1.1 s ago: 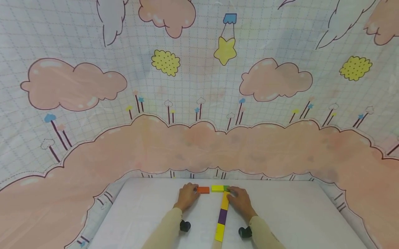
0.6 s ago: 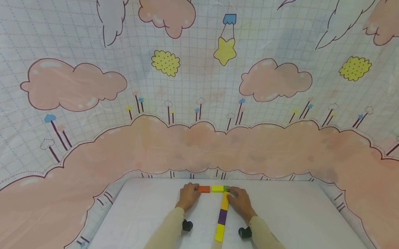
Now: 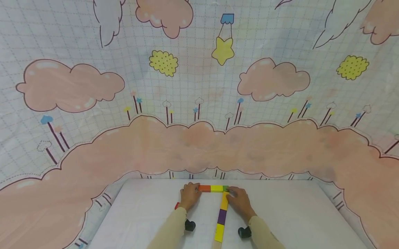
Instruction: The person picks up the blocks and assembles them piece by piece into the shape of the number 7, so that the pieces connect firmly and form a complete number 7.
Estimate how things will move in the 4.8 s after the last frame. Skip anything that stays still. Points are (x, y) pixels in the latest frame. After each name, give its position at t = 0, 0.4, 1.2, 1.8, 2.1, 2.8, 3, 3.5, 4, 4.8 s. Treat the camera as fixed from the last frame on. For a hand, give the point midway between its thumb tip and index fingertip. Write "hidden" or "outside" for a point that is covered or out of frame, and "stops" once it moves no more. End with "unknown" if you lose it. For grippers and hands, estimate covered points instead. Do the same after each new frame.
left hand: (196, 188) (197, 188) (194, 188) (189, 189) (182, 190) (172, 202) (171, 204) (171, 206) stops

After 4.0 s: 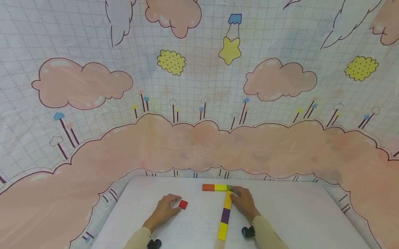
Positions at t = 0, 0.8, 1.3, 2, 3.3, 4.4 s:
small red cube block: (183, 205) (184, 203) (187, 199) (192, 193) (199, 187) (200, 187)
left hand: (177, 203) (179, 203) (182, 199) (186, 193) (193, 187) (194, 187)

